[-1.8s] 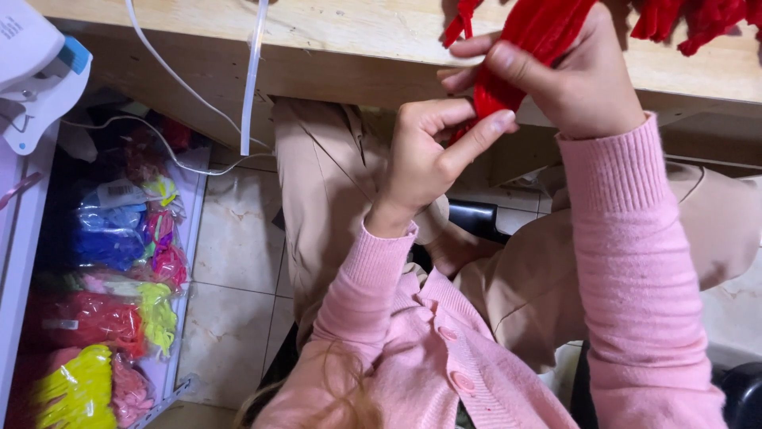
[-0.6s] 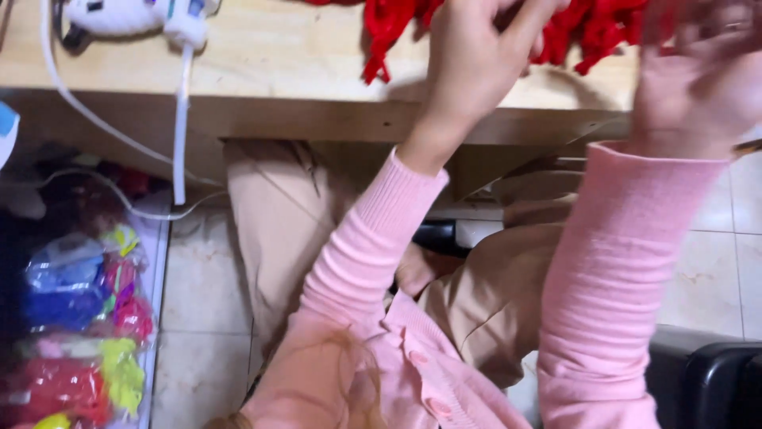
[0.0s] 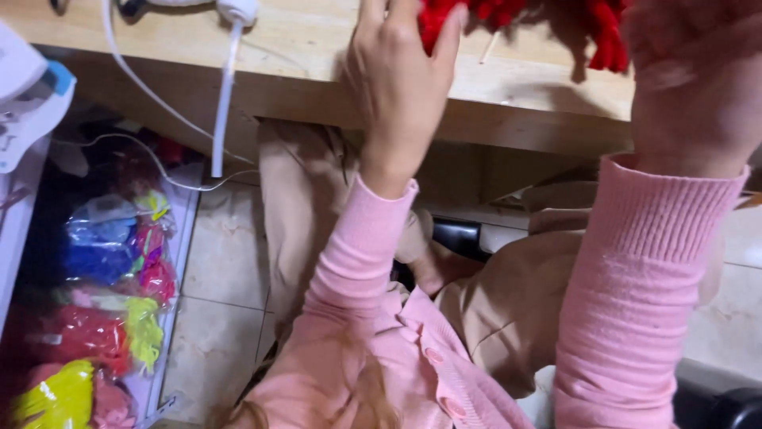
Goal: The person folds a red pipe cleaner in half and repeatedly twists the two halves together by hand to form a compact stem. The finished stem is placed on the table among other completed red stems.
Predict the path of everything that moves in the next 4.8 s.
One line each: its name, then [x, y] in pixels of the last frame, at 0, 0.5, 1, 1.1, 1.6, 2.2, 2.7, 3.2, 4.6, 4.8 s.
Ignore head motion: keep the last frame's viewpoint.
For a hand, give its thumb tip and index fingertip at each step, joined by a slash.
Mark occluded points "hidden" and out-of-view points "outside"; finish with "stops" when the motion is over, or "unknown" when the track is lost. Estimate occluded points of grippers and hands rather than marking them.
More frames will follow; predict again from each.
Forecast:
red pipe cleaner bundle: hidden hidden [360, 15] [352, 14] [452, 47] [497, 61] [478, 70] [492, 64] [494, 56] [479, 52]
left hand: [464, 14]/outside [448, 32]/[453, 28] [334, 13]/[336, 37] [337, 20]/[332, 26] [379, 98]/[411, 125] [447, 131]/[447, 107] [439, 125]/[440, 116] [444, 134]/[439, 123] [415, 114]/[425, 112] [430, 119]/[437, 115]
right hand: outside [464, 35]/[460, 33] [439, 56]/[429, 33] [425, 76]/[407, 42] [432, 83]/[432, 58] [483, 76]/[459, 51] [460, 91]/[454, 99] [445, 94]/[442, 102] [430, 97]/[426, 98] [441, 89]/[434, 102]

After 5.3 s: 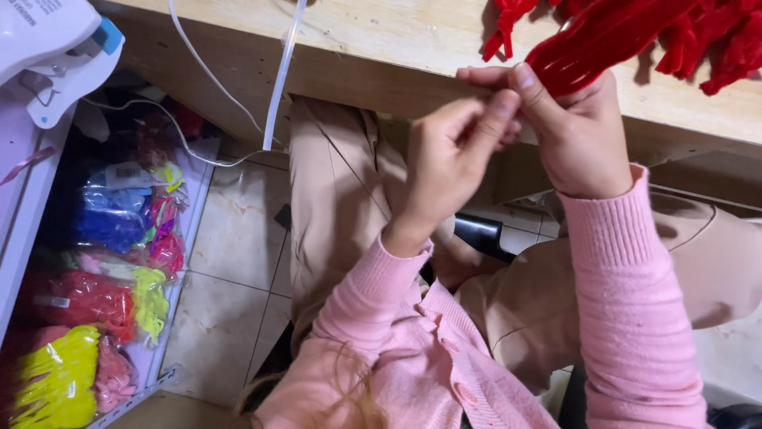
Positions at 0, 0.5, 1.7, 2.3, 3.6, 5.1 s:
red pipe cleaner bundle: [595, 42] [623, 58] [584, 50] [571, 54] [527, 69] [541, 63]
left hand: [506, 107]/[515, 122] [507, 112]/[516, 108] [509, 121]/[521, 119] [498, 100]/[501, 99] [507, 119]/[508, 117] [492, 104]/[488, 92]
right hand: [514, 67]/[497, 83] [511, 73]/[507, 74] [578, 33]/[566, 52] [529, 69]/[535, 66] [509, 91]/[524, 75] [505, 95]/[515, 75]

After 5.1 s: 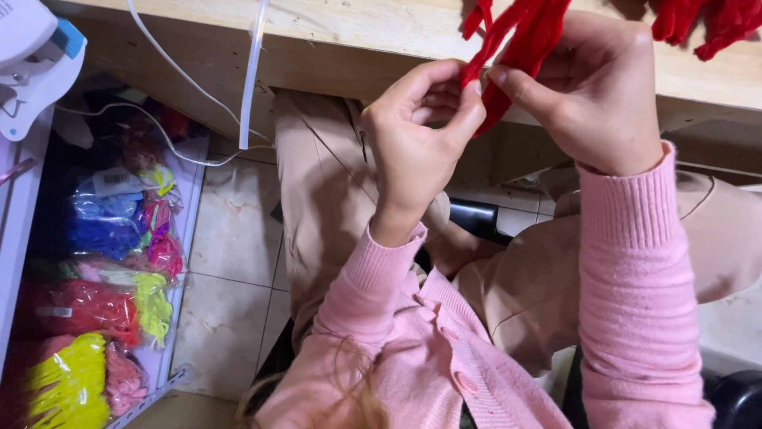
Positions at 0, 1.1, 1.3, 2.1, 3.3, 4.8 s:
red pipe cleaner bundle: [524, 38] [571, 43] [562, 40] [573, 49] [572, 39] [509, 97]
left hand: [475, 86]/[470, 73] [499, 112]/[487, 92] [499, 119]/[499, 138] [511, 126]/[507, 120] [517, 138]/[518, 122] [515, 21]/[516, 70]
right hand: [488, 75]/[497, 53] [488, 81]/[499, 63] [490, 89]/[487, 63] [502, 70]/[475, 62] [515, 74]/[504, 53] [486, 135]/[487, 156]

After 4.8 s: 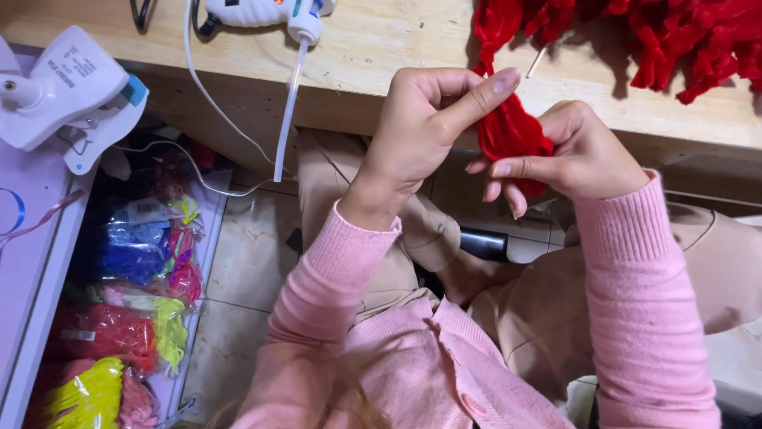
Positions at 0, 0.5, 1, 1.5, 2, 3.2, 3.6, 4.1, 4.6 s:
red pipe cleaner bundle: [512, 137] [510, 124] [509, 114] [492, 103] [503, 107] [484, 133] [486, 125] [479, 129] [478, 130]
left hand: [513, 79]/[516, 115] [502, 60]/[496, 112] [502, 64]/[502, 96] [481, 80]/[484, 83] [498, 87]/[509, 52] [466, 95]/[482, 93] [478, 83]/[493, 79] [476, 72]/[475, 110] [470, 84]/[473, 107]
right hand: [493, 169]/[495, 187] [493, 158]/[471, 166] [493, 144]/[466, 152] [469, 122]/[457, 142] [472, 133]/[472, 168] [454, 156]/[452, 183] [460, 147]/[452, 169] [461, 164]/[448, 172] [455, 171]/[458, 161]

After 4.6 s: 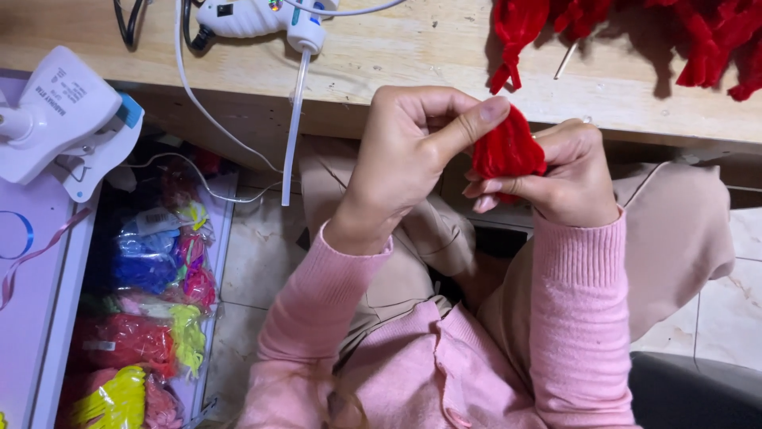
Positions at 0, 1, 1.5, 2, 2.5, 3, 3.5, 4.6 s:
red pipe cleaner bundle: [508, 150] [523, 166] [522, 173] [526, 169] [507, 174] [560, 129] [554, 123] [587, 145]
left hand: [502, 105]/[504, 128] [513, 132]/[516, 127] [512, 133]/[513, 132] [512, 140]/[516, 140] [527, 117]/[493, 157] [522, 209]/[515, 180] [529, 198]/[525, 204] [519, 187]/[520, 200]
right hand: [481, 192]/[483, 179] [531, 163]/[518, 173] [502, 184]/[491, 179] [499, 184]/[489, 179] [472, 202]/[488, 197] [531, 125]/[521, 135] [507, 147]/[498, 136] [525, 149]/[512, 136]

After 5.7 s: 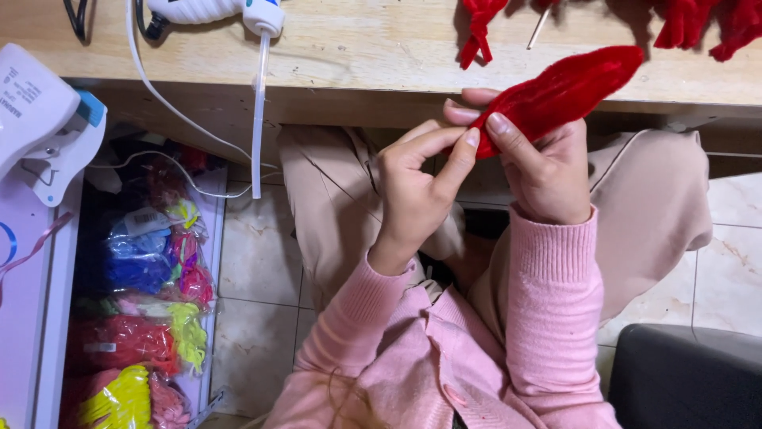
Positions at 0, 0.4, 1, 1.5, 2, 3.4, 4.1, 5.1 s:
red pipe cleaner bundle: [554, 99] [555, 102] [538, 116] [541, 116] [545, 103] [475, 123] [456, 125] [444, 160]
left hand: [472, 132]/[479, 135] [473, 128]/[475, 124] [462, 127]/[463, 129] [465, 121]/[460, 128] [485, 166]/[482, 153] [474, 145]/[441, 96] [462, 141]/[457, 124] [465, 129]/[458, 144]
right hand: [487, 118]/[475, 98] [481, 108]/[484, 88] [482, 120]/[474, 113] [477, 118]/[498, 95] [493, 115]/[482, 107] [461, 158]/[457, 160] [455, 175]/[449, 160] [424, 193]/[434, 194]

